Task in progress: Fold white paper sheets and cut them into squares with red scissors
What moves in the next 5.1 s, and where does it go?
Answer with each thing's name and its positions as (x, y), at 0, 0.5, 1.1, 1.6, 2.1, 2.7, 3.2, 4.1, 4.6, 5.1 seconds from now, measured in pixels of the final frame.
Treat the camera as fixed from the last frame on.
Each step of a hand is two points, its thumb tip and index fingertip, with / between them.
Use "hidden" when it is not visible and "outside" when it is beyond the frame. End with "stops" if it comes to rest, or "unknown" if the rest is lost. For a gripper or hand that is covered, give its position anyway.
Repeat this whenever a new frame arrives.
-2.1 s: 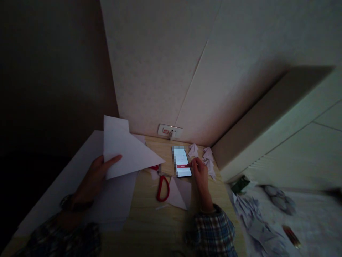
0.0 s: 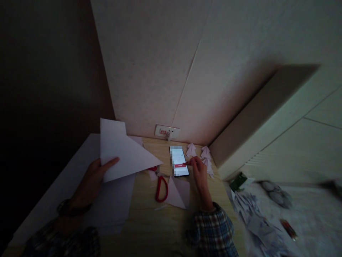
diagonally folded white paper sheet: (123, 151) (124, 153) (125, 154) (133, 157) (132, 154) (129, 153) (133, 161) (134, 155) (136, 148) (135, 149)
left hand: (124, 159)/(121, 157) (122, 160)/(120, 157) (121, 160)/(121, 157) (129, 162)/(128, 161) (128, 161)/(126, 160) (127, 159)/(125, 158) (114, 160)/(127, 158) (111, 161)/(110, 141) (121, 158)/(119, 154) (125, 158)/(123, 154)
right hand: (192, 158)/(189, 165) (189, 160)/(188, 166) (191, 159)/(189, 166) (181, 161)/(177, 163) (184, 160)/(181, 165) (187, 158)/(184, 165) (167, 167)/(164, 159) (152, 176)/(156, 171) (160, 172)/(164, 167) (158, 170)/(163, 162)

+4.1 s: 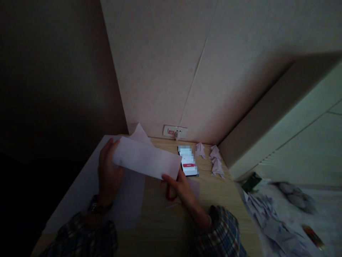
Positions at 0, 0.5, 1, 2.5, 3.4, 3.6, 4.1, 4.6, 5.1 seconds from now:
diagonally folded white paper sheet: (144, 154) (146, 148) (145, 148) (145, 149) (153, 148) (156, 149) (154, 151) (146, 148) (132, 147)
left hand: (124, 159)/(122, 141) (133, 157)/(131, 153) (136, 157)/(133, 153) (140, 160)/(136, 157) (148, 164)/(145, 166) (151, 167)/(149, 171) (154, 169)/(150, 176) (147, 165)/(145, 173) (145, 165)/(145, 169)
right hand: (161, 175)/(165, 170) (169, 171)/(173, 166) (168, 169)/(172, 161) (164, 165)/(160, 176) (159, 169)/(160, 176) (159, 169)/(161, 178) (156, 169)/(157, 180) (168, 164)/(167, 174) (167, 163)/(164, 175)

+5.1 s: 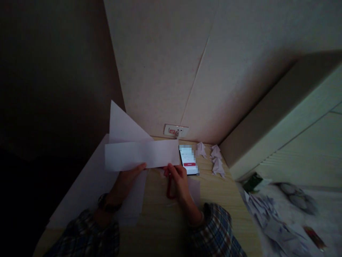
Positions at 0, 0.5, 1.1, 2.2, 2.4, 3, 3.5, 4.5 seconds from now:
diagonally folded white paper sheet: (134, 146) (131, 147) (139, 150) (140, 153) (141, 154) (133, 153) (142, 156) (152, 143)
left hand: (146, 163)/(146, 167) (150, 165)/(150, 167) (152, 167)/(150, 168) unknown
right hand: (168, 162)/(165, 173) (165, 164)/(165, 172) (161, 167)/(163, 177) (159, 170)/(161, 182) (158, 171)/(160, 182) (170, 163)/(168, 180) (161, 170)/(162, 183) unknown

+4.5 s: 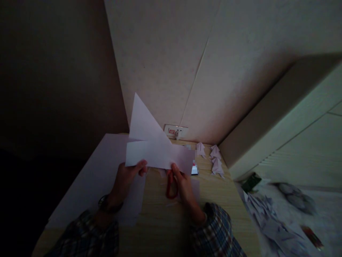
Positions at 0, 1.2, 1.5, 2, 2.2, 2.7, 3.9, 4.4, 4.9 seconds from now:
diagonally folded white paper sheet: (152, 143) (161, 147) (161, 146) (161, 148) (162, 147) (165, 147) (161, 146) (155, 144) (145, 151)
left hand: (147, 161)/(143, 173) (147, 162)/(143, 166) (148, 162)/(144, 166) (148, 164)/(146, 163) (148, 163)/(146, 157) (147, 161)/(135, 154) (143, 159)/(144, 159) (148, 162)/(146, 165) (158, 171)/(154, 175)

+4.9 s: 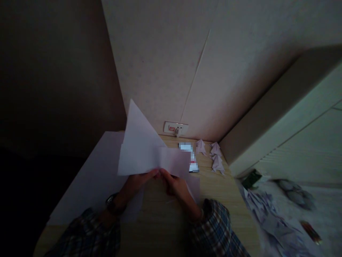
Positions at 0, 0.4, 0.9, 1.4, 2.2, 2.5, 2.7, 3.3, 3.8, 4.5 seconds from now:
diagonally folded white paper sheet: (144, 148) (133, 145) (139, 148) (136, 148) (127, 152) (123, 147) (125, 148) (125, 150) stops
left hand: (158, 169)/(154, 173) (151, 164)/(150, 171) (155, 167)/(153, 175) unknown
right hand: (162, 168)/(165, 183) (166, 163)/(167, 177) (168, 163)/(164, 180) (172, 161)/(169, 178) (161, 167)/(162, 180) (164, 165)/(159, 179) (164, 165)/(159, 179) (165, 166)/(163, 181) (171, 165)/(166, 182) (170, 165)/(167, 185)

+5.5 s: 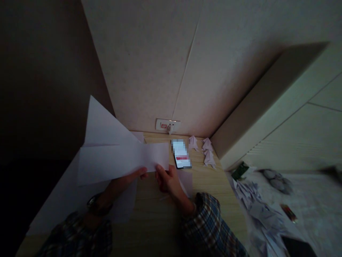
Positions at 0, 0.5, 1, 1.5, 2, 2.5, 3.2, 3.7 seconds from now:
diagonally folded white paper sheet: (114, 150) (124, 147) (133, 146) (134, 143) (136, 142) (135, 140) (139, 141) (144, 142)
left hand: (146, 167)/(142, 177) (146, 168)/(141, 177) (145, 167)/(140, 176) (139, 164)/(135, 174) (137, 161)/(128, 176) (135, 156)/(131, 174) (115, 148)/(126, 161) (122, 148)/(124, 162)

